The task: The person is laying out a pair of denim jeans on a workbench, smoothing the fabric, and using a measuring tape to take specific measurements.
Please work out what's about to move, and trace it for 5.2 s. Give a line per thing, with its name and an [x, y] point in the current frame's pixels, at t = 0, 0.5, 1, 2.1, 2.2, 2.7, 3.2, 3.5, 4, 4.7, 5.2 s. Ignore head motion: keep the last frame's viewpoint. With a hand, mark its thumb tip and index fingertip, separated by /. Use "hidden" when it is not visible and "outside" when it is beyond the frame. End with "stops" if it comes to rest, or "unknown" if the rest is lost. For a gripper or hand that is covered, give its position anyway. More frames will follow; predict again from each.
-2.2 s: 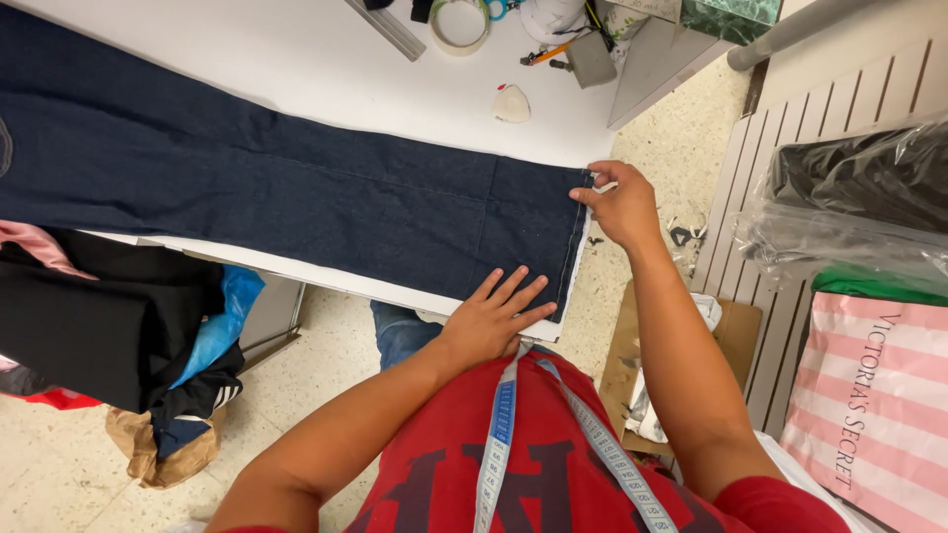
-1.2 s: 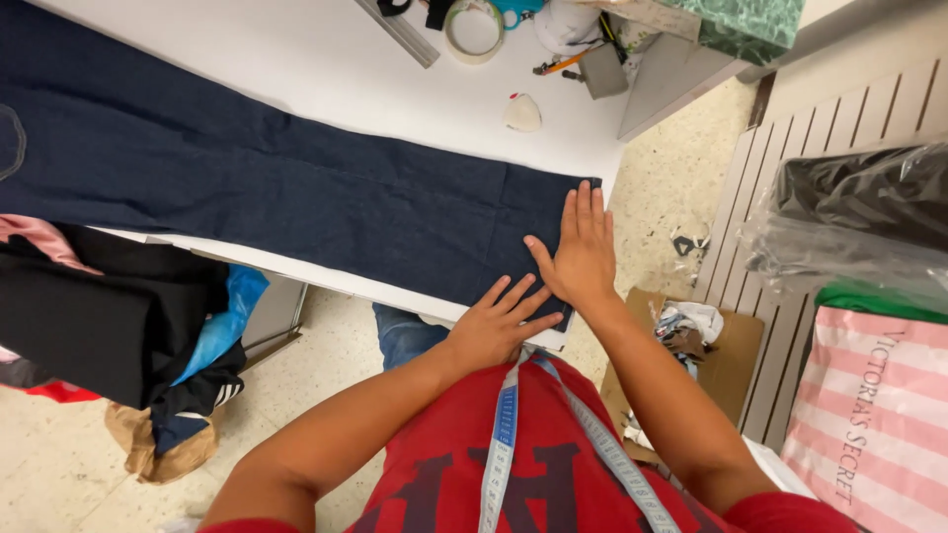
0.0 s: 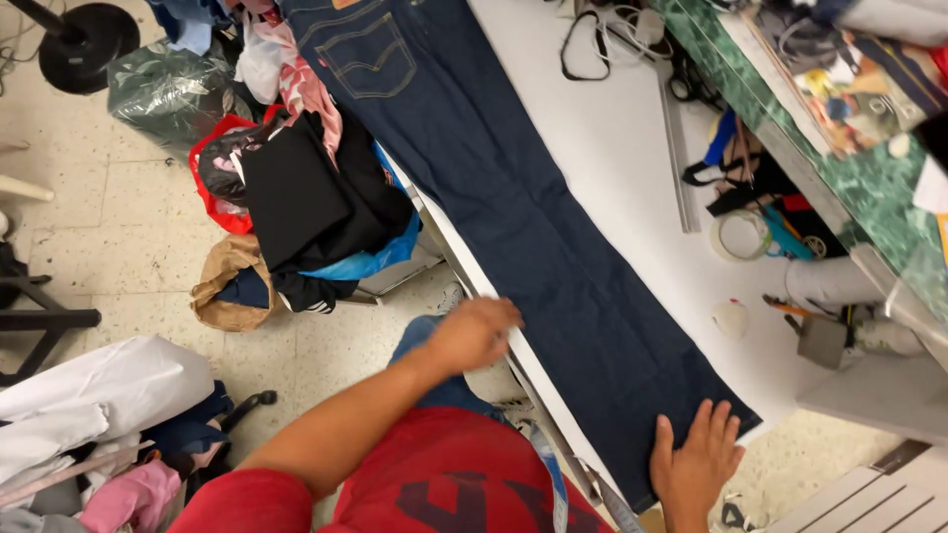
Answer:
dark blue denim jeans: [511, 215] [507, 174] [465, 130] [449, 118] [453, 133] [475, 103] [495, 133] [497, 149] [505, 144] [482, 164] [476, 135]
left hand: [503, 330]/[521, 323] [317, 20]/outside [360, 30]/[358, 34] [322, 27]/outside [310, 25]/outside [338, 28]/[345, 14] [367, 125]/[381, 122] [311, 81]/[310, 13] [380, 40]/[377, 15] [346, 5]/[353, 7] outside
right hand: [665, 417]/[710, 402] [629, 287]/[680, 281] [417, 18]/[435, 15] [458, 45]/[455, 35] [461, 58]/[465, 51] [359, 93]/[355, 58] [390, 26]/[408, 46] [459, 22]/[444, 21] [407, 29]/[402, 27] [493, 116]/[485, 107] [523, 108]/[518, 105]

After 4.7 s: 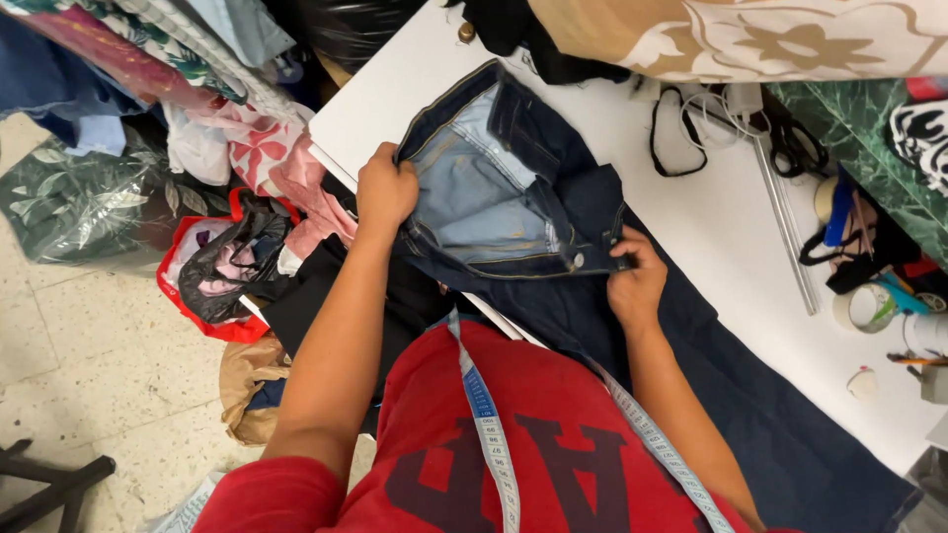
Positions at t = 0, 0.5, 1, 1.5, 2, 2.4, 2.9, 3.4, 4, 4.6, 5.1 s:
dark blue denim jeans: [592, 289] [602, 279] [624, 314] [608, 320] [631, 308] [635, 321] [623, 319] [610, 282] [627, 311] [620, 318] [618, 307]
left hand: [404, 162]/[405, 154] [444, 198]/[453, 162] [494, 325]/[522, 322] [426, 279]/[454, 198] [462, 206]/[487, 129] [478, 260]/[468, 199] [399, 215]/[390, 184] [378, 144]/[376, 113] [489, 270]/[506, 208] [346, 171]/[366, 146] [398, 180]/[392, 179]
right hand: [614, 254]/[614, 256] [669, 261]/[660, 256] [654, 294]/[667, 283] [589, 218]/[615, 180] [528, 277]/[521, 259] [493, 353]/[463, 304] [509, 330]/[475, 322] [594, 297]/[569, 281] [736, 320]/[755, 308] [822, 448]/[851, 469] [824, 446]/[853, 468]

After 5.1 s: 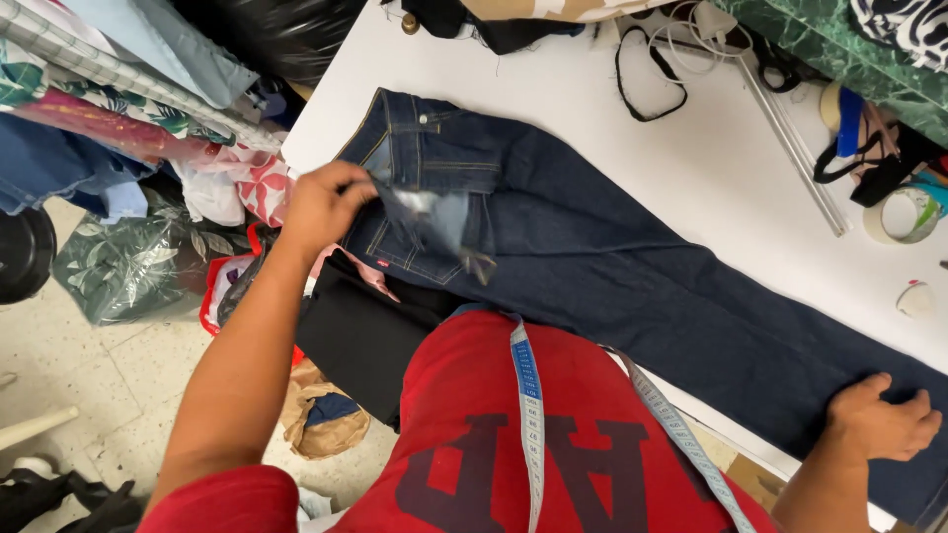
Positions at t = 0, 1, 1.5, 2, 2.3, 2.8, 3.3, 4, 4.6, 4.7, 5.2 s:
dark blue denim jeans: [622, 266] [608, 266] [591, 257] [584, 266] [591, 269] [599, 278] [595, 285] [594, 284] [597, 288] [596, 289] [596, 281]
left hand: [370, 183]/[365, 184] [474, 309]/[481, 292] [533, 296]/[545, 281] [510, 307]/[515, 279] [480, 300]/[488, 269] [492, 305]/[481, 319] [497, 324]/[487, 338] [507, 340]/[514, 341] [505, 335]/[513, 312] [503, 335]/[511, 310] [468, 287]/[477, 275]
right hand: [887, 376]/[926, 394] [884, 376]/[926, 393] [875, 354]/[928, 363] [568, 217]/[562, 195] [606, 208]/[613, 198] [607, 211]/[613, 201] [601, 212]/[607, 200] [597, 212]/[605, 200] [597, 212]/[605, 200] [595, 212]/[603, 201] [592, 194]/[582, 181]

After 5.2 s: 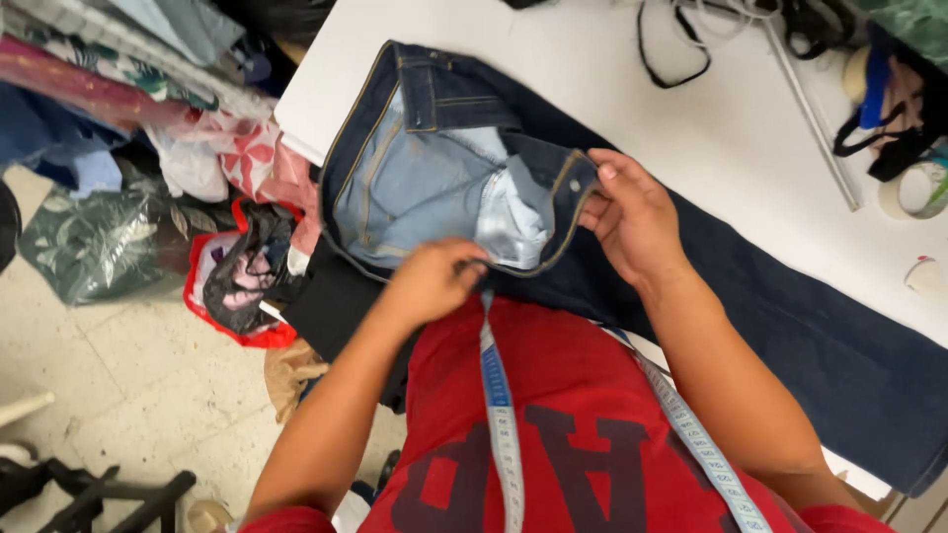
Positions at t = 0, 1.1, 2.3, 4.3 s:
dark blue denim jeans: [607, 259] [633, 248] [598, 227] [599, 220]
left hand: [473, 266]/[482, 252] [474, 87]/[481, 41] [350, 44]/[360, 17] outside
right hand: [606, 167]/[595, 153] [873, 367]/[912, 370] [921, 340]/outside outside/[946, 341]

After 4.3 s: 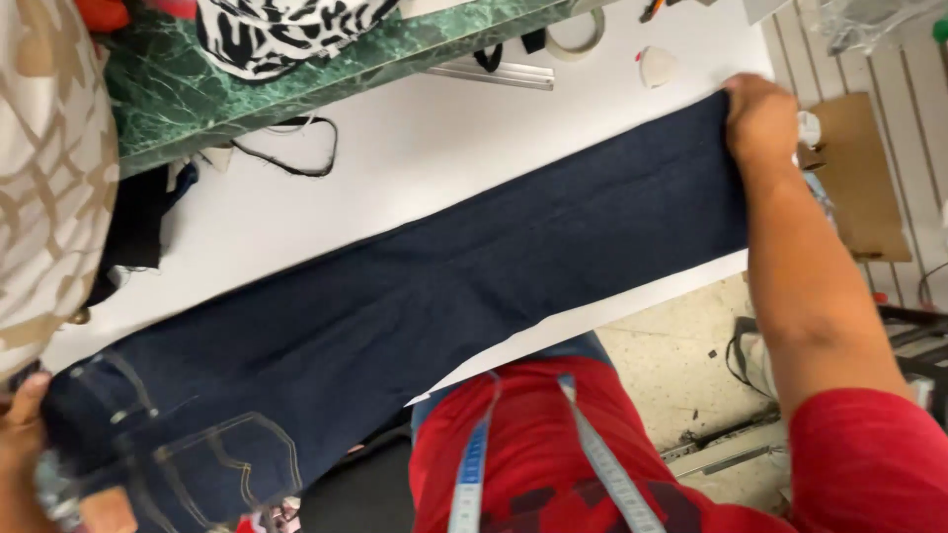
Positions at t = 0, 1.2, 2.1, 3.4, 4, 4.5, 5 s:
dark blue denim jeans: [407, 303] [415, 295] [442, 287] [451, 279] [461, 275] [461, 271] [474, 260]
right hand: [728, 86]/[728, 88] [745, 126]/[766, 144] [735, 153]/[758, 147] [752, 199]/[770, 155] [751, 199]/[771, 197] [772, 180]/[795, 177] [758, 125]/[768, 108]

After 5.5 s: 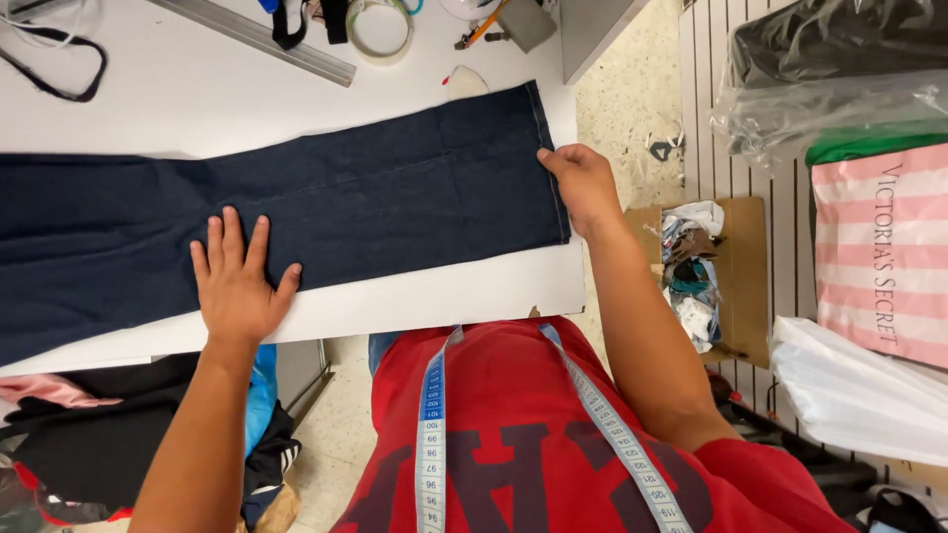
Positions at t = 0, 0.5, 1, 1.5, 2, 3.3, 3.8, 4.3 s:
white and blue measuring tape: [432, 391] [432, 391] [432, 391] [432, 391] [432, 391] [607, 419] [562, 403] [595, 404]
left hand: [299, 268]/[264, 221] [299, 269]/[264, 222] [302, 270]/[274, 220] [448, 271]/[439, 230] [450, 274]/[440, 230] [557, 242]/[551, 225] [566, 241]/[546, 223] [410, 208]/[392, 180]
right hand: [542, 156]/[550, 158] [547, 166]/[553, 156] [562, 163]/[573, 155] [556, 215]/[567, 196] [558, 249]/[546, 240] [590, 360]/[555, 313] [518, 332]/[512, 320] [522, 326]/[513, 328]

